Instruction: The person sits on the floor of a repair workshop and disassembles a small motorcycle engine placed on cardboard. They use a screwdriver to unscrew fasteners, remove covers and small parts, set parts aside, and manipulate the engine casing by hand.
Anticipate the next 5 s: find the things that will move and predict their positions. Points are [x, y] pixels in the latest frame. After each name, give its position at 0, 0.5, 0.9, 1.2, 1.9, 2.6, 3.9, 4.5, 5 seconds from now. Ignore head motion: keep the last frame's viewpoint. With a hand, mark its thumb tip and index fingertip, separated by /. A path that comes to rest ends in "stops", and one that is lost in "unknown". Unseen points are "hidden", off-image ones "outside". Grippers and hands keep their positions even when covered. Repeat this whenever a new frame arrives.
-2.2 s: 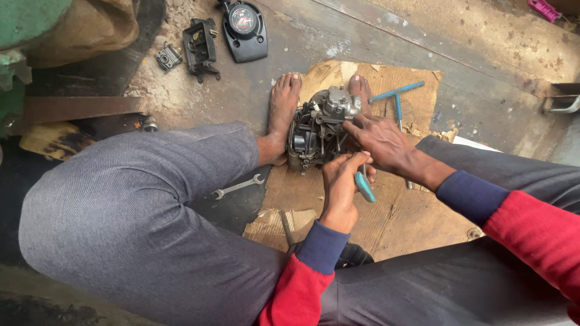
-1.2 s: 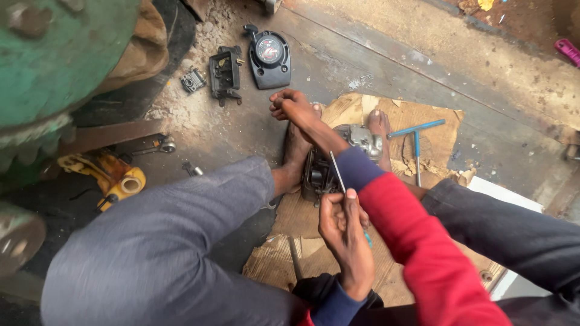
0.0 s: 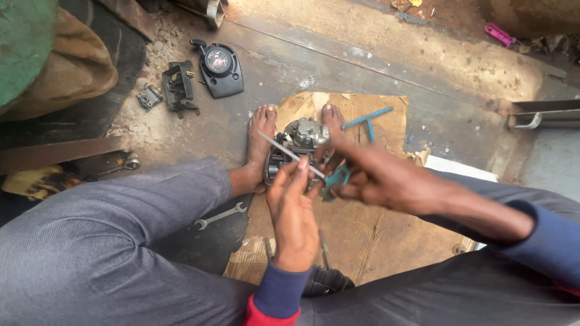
teal T-handle screwdriver: [319, 173] [482, 100] [467, 99] [405, 110] [389, 120] [396, 123] [390, 94] [428, 90] [459, 97]
small metal engine: [299, 147] [299, 147] [299, 147] [299, 147] [299, 147] [299, 147] [299, 147] [299, 147] [308, 171]
dark moulded plastic engine shroud: [279, 163] [306, 166] [310, 166] [309, 166] [307, 167] [309, 163] [214, 61] [204, 68] [204, 68]
left hand: [302, 165]/[306, 164] [341, 173]/[312, 139] [334, 176]/[317, 142] [328, 177]/[317, 141] [322, 176]/[313, 140] [325, 169]/[319, 137] [217, 53]/[216, 38] [299, 72]/[306, 59] [345, 140]/[325, 120]
right hand: [333, 192]/[317, 143] [474, 115]/[477, 75] [462, 117]/[464, 78] [413, 122]/[406, 104] [397, 126]/[385, 110] [406, 129]/[391, 112] [397, 100]/[383, 82] [442, 97]/[421, 76] [472, 103]/[450, 82]

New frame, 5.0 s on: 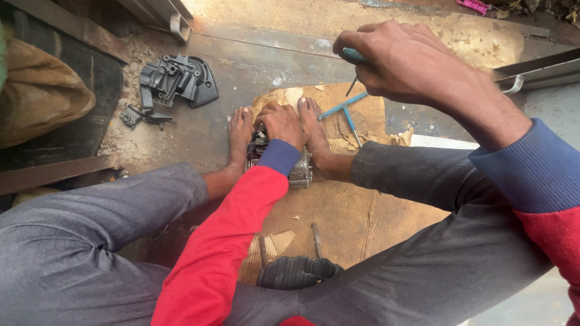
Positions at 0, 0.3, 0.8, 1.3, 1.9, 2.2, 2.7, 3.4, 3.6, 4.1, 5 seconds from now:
teal T-handle screwdriver: [354, 62] [360, 62] [355, 59] [328, 114] hidden hidden hidden [291, 230] [299, 209] [312, 164] [274, 194]
small metal engine: [288, 165] [293, 162] [277, 155] [277, 154] [269, 152] [265, 158] [247, 114] [256, 136] [248, 142] [248, 141] [247, 154]
black slotted muffler cover: hidden hidden hidden hidden hidden hidden [253, 85] [268, 122] [258, 115] [265, 133] [259, 158]
left hand: [302, 127]/[278, 110] [308, 142]/[286, 116] [290, 121]/[279, 103] [254, 119]/[260, 125] [242, 126]/[203, 105] [239, 128]/[200, 109] [223, 74]/[234, 75] [244, 105]/[236, 106] [250, 102]/[237, 102] [245, 106]/[238, 102] [275, 102]/[276, 97]
right hand: [367, 65]/[343, 48] [371, 64]/[348, 47] [364, 61]/[341, 46] [331, 128]/[323, 111] [284, 149]/[263, 106] [277, 155]/[269, 122] [251, 143]/[238, 109] [226, 180]/[234, 150] [230, 160]/[240, 145] [254, 125]/[264, 112] [258, 174]/[258, 180]

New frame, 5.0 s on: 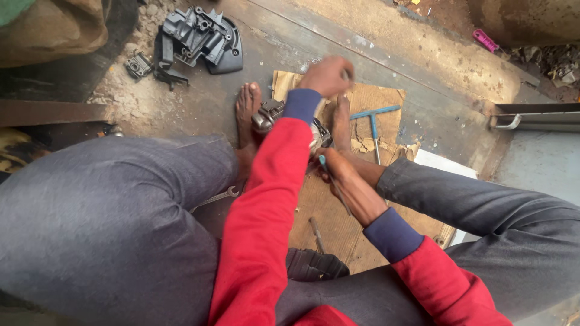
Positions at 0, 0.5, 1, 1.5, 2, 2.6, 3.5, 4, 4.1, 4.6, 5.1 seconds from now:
teal T-handle screwdriver: [329, 176] [333, 176] [353, 134] [371, 143] [367, 141] [366, 144] [355, 158] [351, 156] [352, 156] [340, 150] [345, 158]
black slotted muffler cover: [322, 138] [313, 159] [317, 150] stops
left hand: [349, 86]/[348, 81] [297, 83]/[286, 81] [286, 71]/[278, 76] [285, 68]/[279, 71] [286, 69]/[278, 69] [288, 70]/[280, 69] [289, 72]/[281, 70] [290, 69]/[281, 72] [291, 68]/[281, 73] [291, 66]/[283, 67] [286, 68]/[277, 65]
right hand: [316, 153]/[314, 159] [322, 144]/[316, 160] [350, 140]/[357, 139] [368, 151]/[377, 146] [365, 148]/[371, 144] [372, 149]/[357, 137] [354, 164]/[354, 161] [359, 168]/[357, 163] [362, 169]/[359, 164] [346, 190]/[341, 153] [372, 188]/[352, 164]

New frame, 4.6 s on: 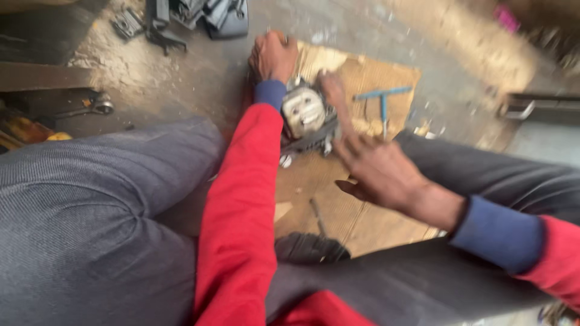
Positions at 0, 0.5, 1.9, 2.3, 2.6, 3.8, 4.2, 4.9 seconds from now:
teal T-handle screwdriver: [343, 140] [348, 150] [368, 152] [357, 157] [362, 161] [362, 158] [357, 156] [363, 161]
small metal engine: [305, 118] [302, 121] [311, 130] [314, 137] [313, 137] [316, 148] stops
black slotted muffler cover: [314, 138] [314, 138] [333, 152] [334, 160] [333, 162] hidden hidden hidden
left hand: [293, 36]/[283, 36] [287, 38]/[276, 34] [349, 146]/[352, 136] [355, 150]/[353, 137] [345, 147]/[351, 137] [348, 146]/[354, 140] [344, 150]/[351, 146] [341, 147]/[351, 137]
right hand: [345, 184]/[343, 144] [374, 185]/[355, 158] [368, 181]/[368, 174] [379, 159]/[399, 146] [376, 182]/[371, 172] [367, 181]/[391, 170] [373, 178]/[373, 172] [386, 179]/[376, 163]

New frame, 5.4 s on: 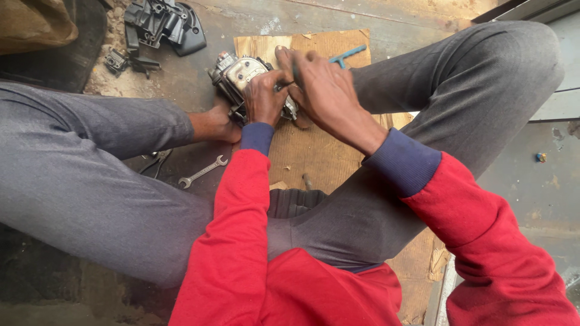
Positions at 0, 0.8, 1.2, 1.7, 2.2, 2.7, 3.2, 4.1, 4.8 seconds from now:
teal T-handle screwdriver: [285, 84] [297, 76] [286, 87] [290, 82] [283, 68] [277, 70] [269, 66] outside outside
black slotted muffler cover: hidden hidden hidden hidden hidden [287, 94] [285, 93] [282, 78] outside
left hand: [286, 86]/[288, 77] [281, 82]/[282, 79] [281, 88]/[291, 81] [290, 87]/[290, 74] [288, 92]/[281, 75] [281, 93]/[282, 76] [280, 91]/[273, 72] [281, 82]/[279, 53] outside
right hand: [291, 88]/[294, 57] [286, 84]/[292, 58] [287, 70]/[298, 84] [296, 77]/[288, 65] [291, 80]/[286, 72] [294, 76]/[273, 56] [285, 71]/[271, 60] outside outside

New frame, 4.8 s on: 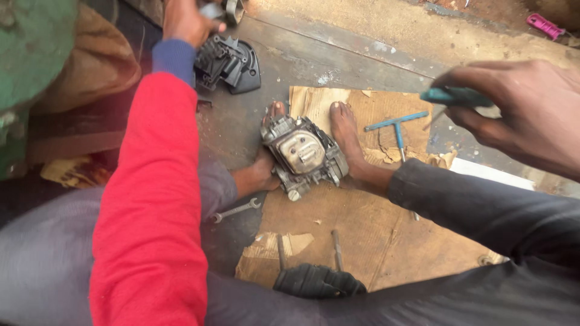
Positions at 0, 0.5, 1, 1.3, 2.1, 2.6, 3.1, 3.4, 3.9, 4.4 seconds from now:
teal T-handle screwdriver: [451, 98] [455, 104] [427, 103] [403, 131] [391, 138] [394, 141] [365, 161] [332, 173] [332, 169] [332, 165]
black slotted muffler cover: [210, 13] [207, 58] [207, 58] [206, 58] [206, 61] [208, 62] [209, 62] [202, 66] stops
left hand: [225, 19]/[205, 1] [214, 37]/[199, 19] [210, 35]/[196, 22] [208, 35]/[193, 23] [202, 38]/[182, 28] [203, 47]/[187, 39] [199, 45]/[186, 37] [193, 36]/[188, 32] [260, 78]/[259, 74] [297, 104]/[297, 108]
right hand: [452, 114]/[440, 89] [448, 120]/[439, 99] [439, 122]/[444, 109] [406, 140]/[407, 122] [404, 145]/[377, 115] [409, 144]/[384, 118] [369, 166]/[349, 151] [339, 178]/[315, 154] [337, 175]/[313, 151] [319, 166]/[317, 157]

